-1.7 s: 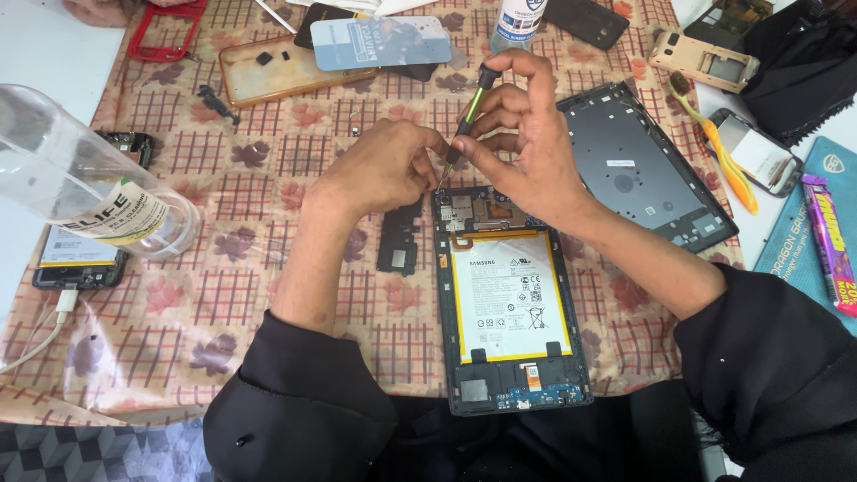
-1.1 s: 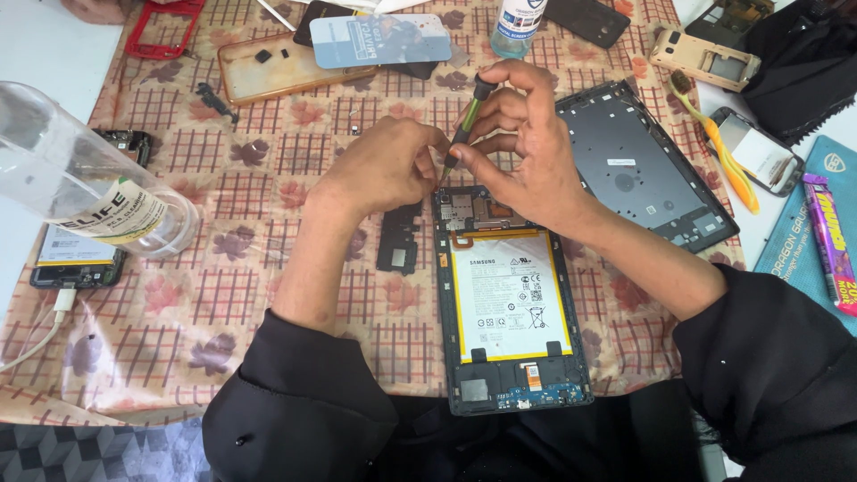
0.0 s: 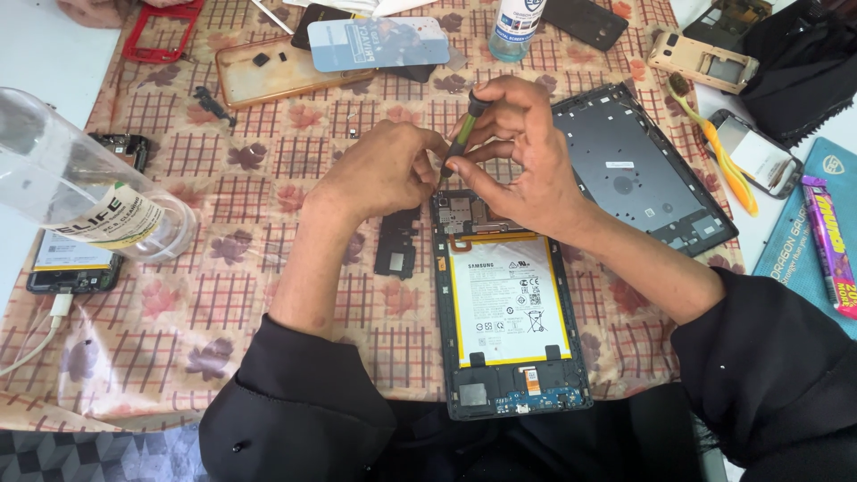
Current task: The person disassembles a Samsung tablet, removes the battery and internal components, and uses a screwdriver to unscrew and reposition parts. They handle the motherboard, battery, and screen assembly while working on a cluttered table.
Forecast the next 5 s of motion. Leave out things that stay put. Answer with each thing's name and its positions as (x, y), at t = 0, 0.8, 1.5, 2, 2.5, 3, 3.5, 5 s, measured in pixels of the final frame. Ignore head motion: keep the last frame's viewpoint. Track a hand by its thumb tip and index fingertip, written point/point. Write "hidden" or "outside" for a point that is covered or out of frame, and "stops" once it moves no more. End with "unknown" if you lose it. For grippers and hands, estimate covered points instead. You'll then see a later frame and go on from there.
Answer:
green and black precision screwdriver: (462, 134) (459, 137) (450, 141) (448, 140) (440, 149) (439, 164) (453, 152) (448, 158)
left hand: (420, 186)/(443, 161) (417, 186)/(441, 161) (421, 184)/(434, 162) (418, 185)/(423, 172) (420, 191)/(425, 171) (421, 188)/(430, 160) (413, 123)/(417, 114) (409, 74)/(383, 119)
right hand: (456, 163)/(483, 88) (453, 165)/(479, 90) (445, 167)/(468, 98) (447, 165)/(466, 106) (448, 166)/(456, 116) (432, 185)/(455, 140) (453, 171)/(476, 137) (454, 185)/(466, 139)

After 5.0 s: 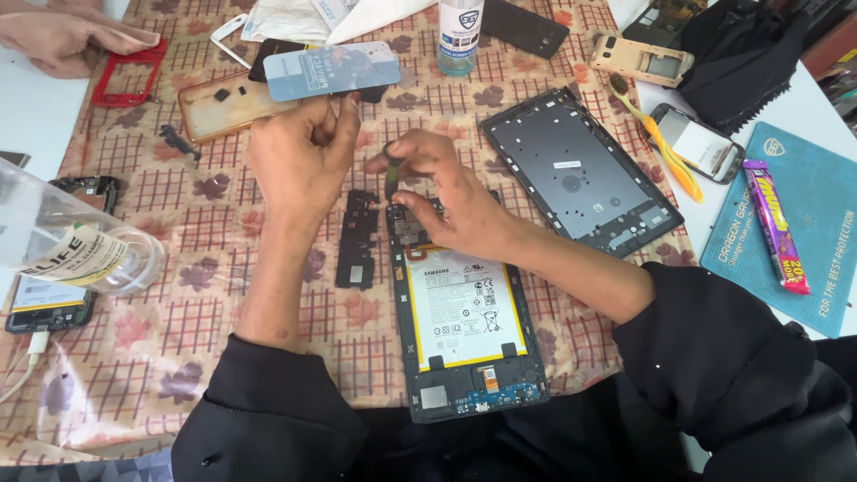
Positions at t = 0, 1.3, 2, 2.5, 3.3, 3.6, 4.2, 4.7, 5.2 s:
green and black precision screwdriver: (392, 175) (596, 98) (576, 121) (574, 120) (539, 140) (537, 142) (532, 146) stops
left hand: (352, 99)/(333, 143) (395, 176)/(390, 174) (386, 176)/(384, 173) (386, 175)/(384, 175) (467, 227)/(469, 207) (472, 227)/(474, 207) (474, 225)/(474, 205) (475, 228)/(476, 206) (475, 226)/(484, 203)
right hand: (404, 199)/(404, 156) (575, 123)/(635, 61) (560, 148)/(604, 81) (563, 145)/(611, 81) (523, 172)/(572, 108) (522, 171)/(568, 109) (519, 174)/(563, 109) stops

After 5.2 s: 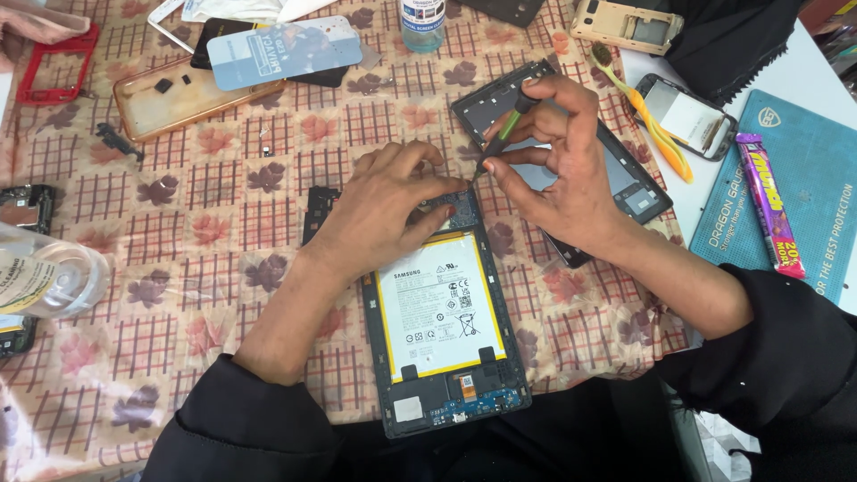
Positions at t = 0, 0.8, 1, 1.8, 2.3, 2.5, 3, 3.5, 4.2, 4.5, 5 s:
green and black precision screwdriver: (503, 130) (499, 137) (482, 140) (474, 141) (474, 135) (498, 111) (463, 145) (476, 141) (480, 142) (483, 142) (474, 138)
right hand: (493, 163)/(534, 86) (487, 168)/(521, 100) (478, 160)/(501, 97) (472, 152)/(493, 105) (476, 147)/(496, 94) (482, 123)/(529, 65) (474, 159)/(480, 98) (466, 163)/(494, 100) (456, 159)/(500, 94) (468, 159)/(502, 97) (471, 146)/(496, 93)

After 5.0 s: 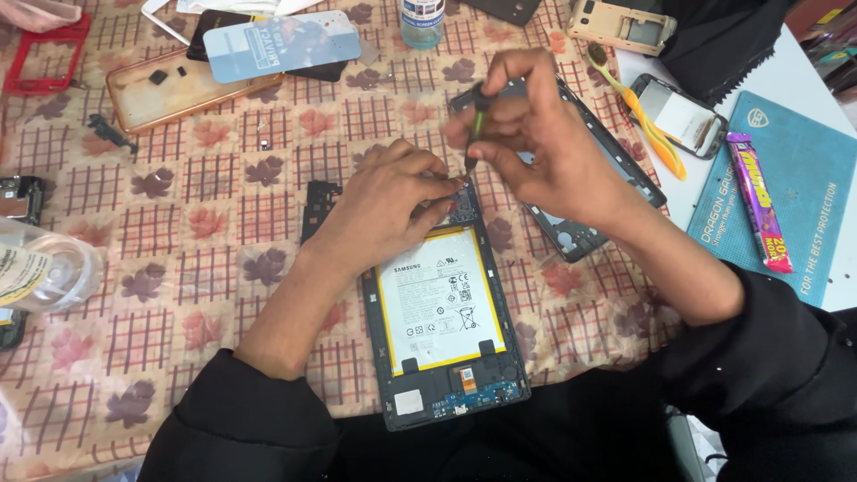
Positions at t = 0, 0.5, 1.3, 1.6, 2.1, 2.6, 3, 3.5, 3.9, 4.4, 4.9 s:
green and black precision screwdriver: (475, 131) (481, 130) (496, 116) (497, 117) (498, 116) (513, 107) (497, 133) (486, 142) stops
right hand: (472, 140)/(499, 86) (464, 150)/(513, 79) (489, 128)/(535, 78) (488, 127)/(537, 77) (487, 127)/(536, 77) (501, 114)/(551, 63) (492, 145)/(534, 89) (482, 157)/(516, 95) stops

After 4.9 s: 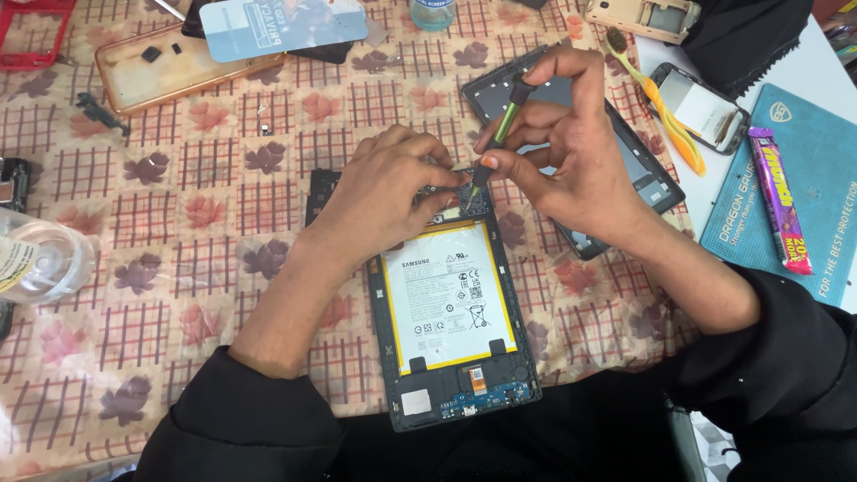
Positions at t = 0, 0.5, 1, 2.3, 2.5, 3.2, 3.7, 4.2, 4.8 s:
left hand: (453, 208)/(458, 191) (460, 210)/(460, 189) (456, 217)/(459, 187) (455, 219)/(454, 190) (456, 218)/(457, 185) (453, 224)/(461, 174) (452, 221)/(463, 160) stops

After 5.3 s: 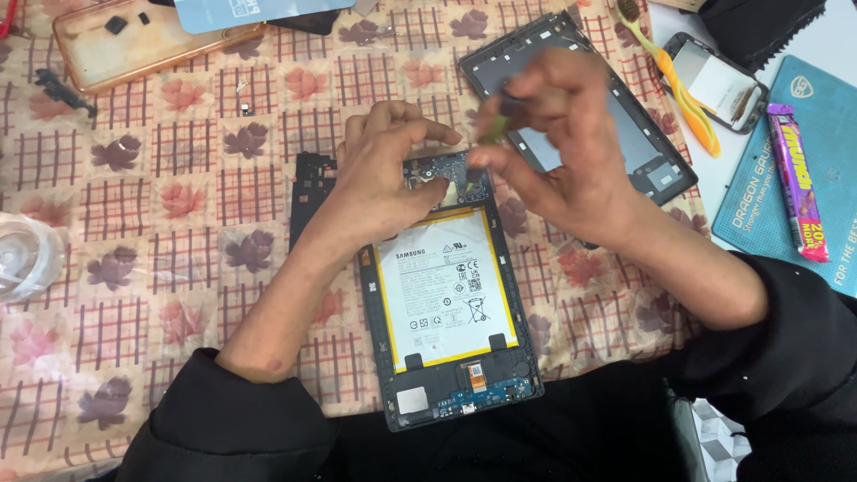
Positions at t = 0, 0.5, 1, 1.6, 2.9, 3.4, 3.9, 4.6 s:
green and black precision screwdriver: (494, 130) (475, 157) (482, 145) (469, 154) (610, 81) (594, 95) (553, 66) (529, 66)
left hand: (440, 194)/(447, 142) (441, 195)/(446, 144) (444, 192)/(446, 153) (445, 188)/(448, 153) (448, 181)/(454, 161) stops
right hand: (483, 151)/(520, 85) (464, 178)/(495, 111) (469, 169)/(509, 97) (470, 182)/(487, 109) (611, 122)/(613, 5) (602, 134)/(589, 25) (547, 114)/outside (515, 100)/outside

